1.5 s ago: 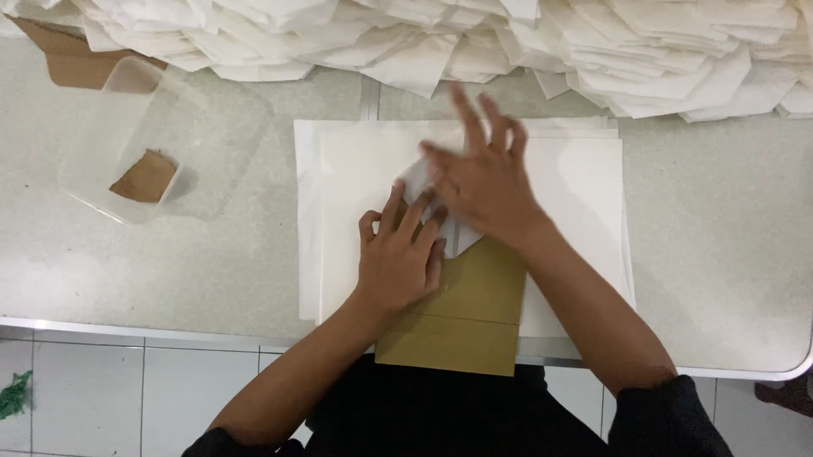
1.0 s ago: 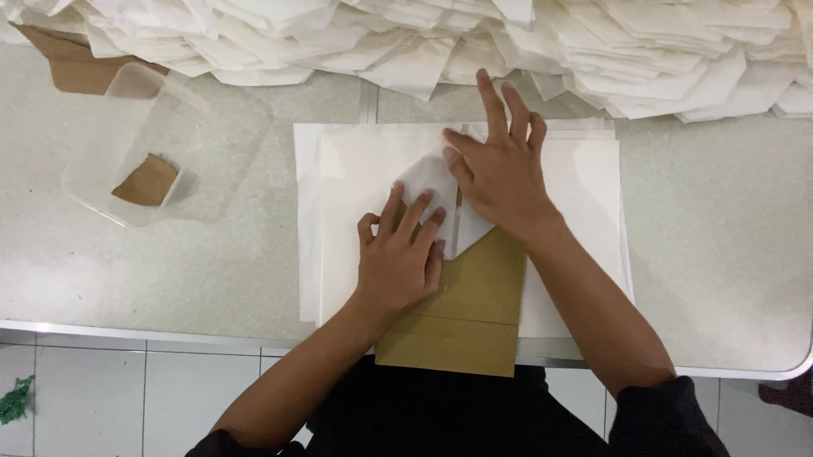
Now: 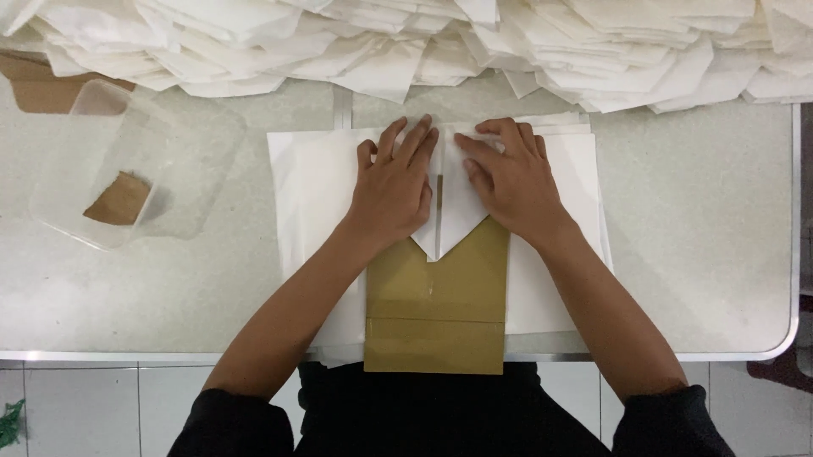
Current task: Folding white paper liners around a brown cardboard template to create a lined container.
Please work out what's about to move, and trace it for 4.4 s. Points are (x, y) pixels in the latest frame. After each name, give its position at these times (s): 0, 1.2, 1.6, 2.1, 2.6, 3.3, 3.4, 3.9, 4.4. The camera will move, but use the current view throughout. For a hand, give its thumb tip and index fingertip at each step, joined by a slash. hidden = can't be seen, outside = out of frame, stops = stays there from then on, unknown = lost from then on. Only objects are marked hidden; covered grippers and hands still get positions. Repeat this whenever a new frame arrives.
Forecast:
left hand: (420, 180)/(436, 133) (421, 178)/(440, 137) (425, 179)/(446, 153) (419, 180)/(442, 140) (403, 157)/(404, 143) (424, 183)/(444, 164) (426, 198)/(447, 182) (436, 200)/(451, 179) (417, 183)/(430, 171)
right hand: (472, 162)/(460, 144) (450, 134)/(454, 135) (471, 164)/(482, 170) (474, 172)/(492, 161) (467, 157)/(473, 153) (428, 110)/(425, 109) (429, 108)/(426, 108) (435, 131)/(432, 123) (437, 149)/(429, 139)

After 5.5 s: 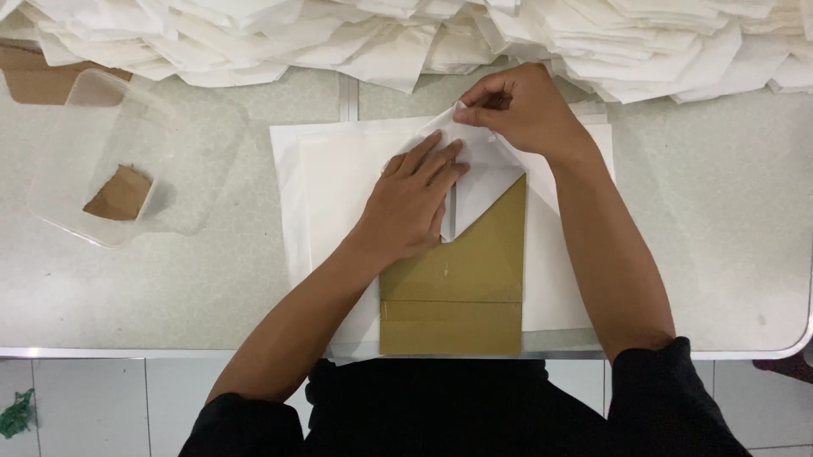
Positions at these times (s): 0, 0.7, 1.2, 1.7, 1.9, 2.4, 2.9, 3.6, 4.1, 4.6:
white paper liner: (464, 171) (456, 187) (455, 194) (456, 187) (455, 188) (454, 186) (454, 189) (452, 183) (454, 182) (456, 170)
left hand: (440, 195)/(464, 168) (441, 190)/(442, 171) (443, 193)/(448, 164) (444, 192)/(450, 173) (444, 192)/(452, 169) (439, 196)/(449, 166) (428, 200)/(450, 169) (422, 229)/(434, 201) (420, 205)/(432, 199) (442, 197)/(431, 204)
right hand: (453, 115)/(459, 113) (462, 153)/(456, 150) (456, 174)/(456, 174) (475, 174)/(470, 157) (467, 167)/(458, 148) (459, 163)/(466, 149) (458, 164)/(468, 146) (493, 216)/(475, 192) (480, 217)/(479, 201) (472, 197)/(479, 194)

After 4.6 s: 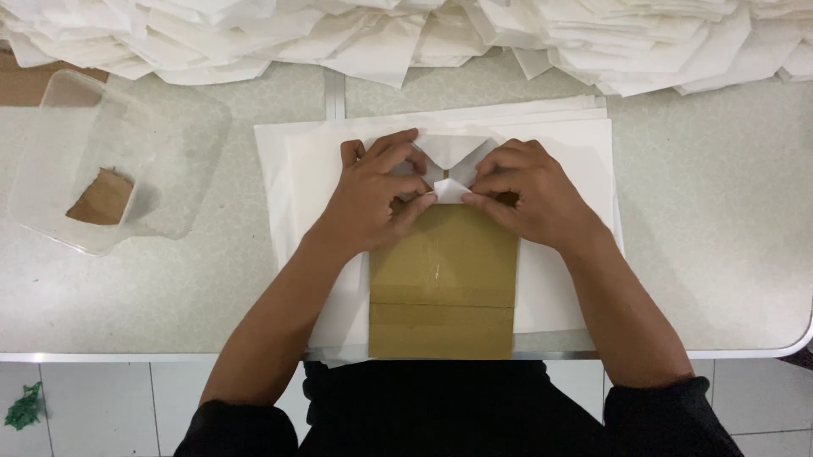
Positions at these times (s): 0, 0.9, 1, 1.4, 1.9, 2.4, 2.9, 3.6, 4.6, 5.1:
white paper liner: (447, 170) (448, 174) (448, 173) (449, 172) (449, 172) (448, 159) (445, 158) (472, 112) (455, 118) (450, 139)
brown cardboard template: (443, 274) (443, 274) (443, 274) (443, 274) (443, 274) (444, 266) (441, 269) (459, 240) (444, 234) (432, 251)
left hand: (433, 199)/(422, 206) (436, 184)/(442, 163) (437, 175)/(442, 161) (437, 169)/(441, 162) (441, 191)/(437, 175) (426, 167)/(429, 167) (427, 161)/(420, 156) (468, 96)/(444, 118) (459, 93)/(443, 123) (460, 112)/(415, 139)
right hand: (464, 198)/(471, 195) (461, 173)/(465, 176) (460, 170)/(466, 172) (461, 173)/(464, 170) (454, 172)/(452, 165) (472, 167)/(471, 162) (459, 154)/(487, 138) (512, 61)/(514, 94) (470, 71)/(485, 101) (441, 107)/(460, 106)

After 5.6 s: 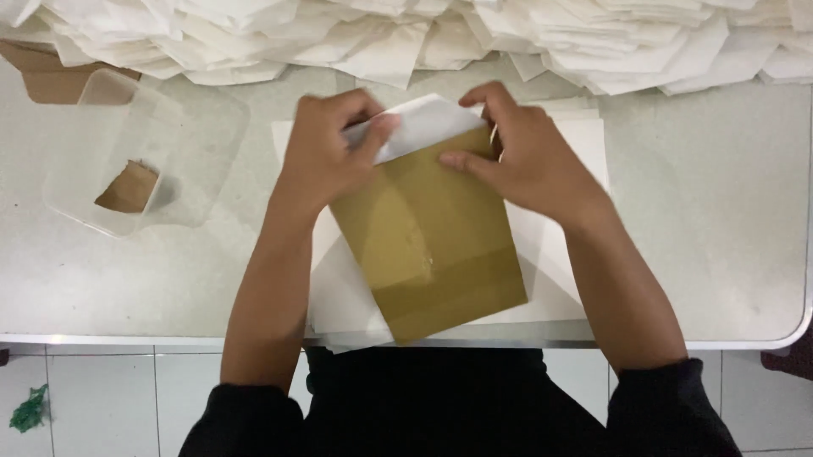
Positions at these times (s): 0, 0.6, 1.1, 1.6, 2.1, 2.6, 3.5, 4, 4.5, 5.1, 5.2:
white paper liner: (419, 127) (352, 169) (405, 196) (448, 284) (433, 291) (425, 292) hidden outside outside stops
brown cardboard template: (432, 232) (460, 232) (490, 304) (453, 272) stops
left hand: (394, 118)/(380, 137) (291, 150)/(295, 158) (307, 139)/(309, 159) (459, 210)/(458, 224) (438, 186)/(397, 226) (433, 193)/(407, 227) unknown
right hand: (445, 160)/(464, 111) (529, 184)/(535, 177) (521, 218)/(520, 214) (511, 196)/(500, 230) (478, 215)/(475, 234) (457, 225)/(449, 232) outside outside outside (518, 2)/outside (501, 39)/outside

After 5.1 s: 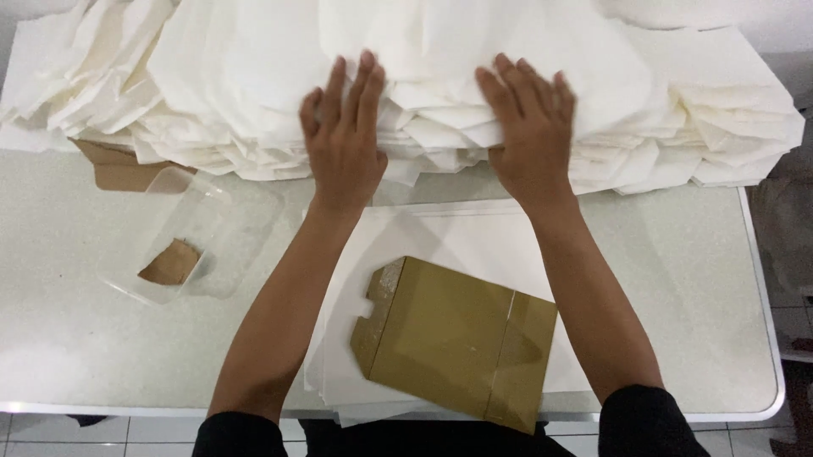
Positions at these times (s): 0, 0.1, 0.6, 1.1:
left hand: (346, 120)/(375, 64) (349, 134)/(378, 79) (362, 120)/(383, 55) (384, 127)/(398, 34)
right hand: (500, 129)/(483, 71) (488, 151)/(475, 83) (471, 145)/(482, 56) (469, 142)/(533, 37)

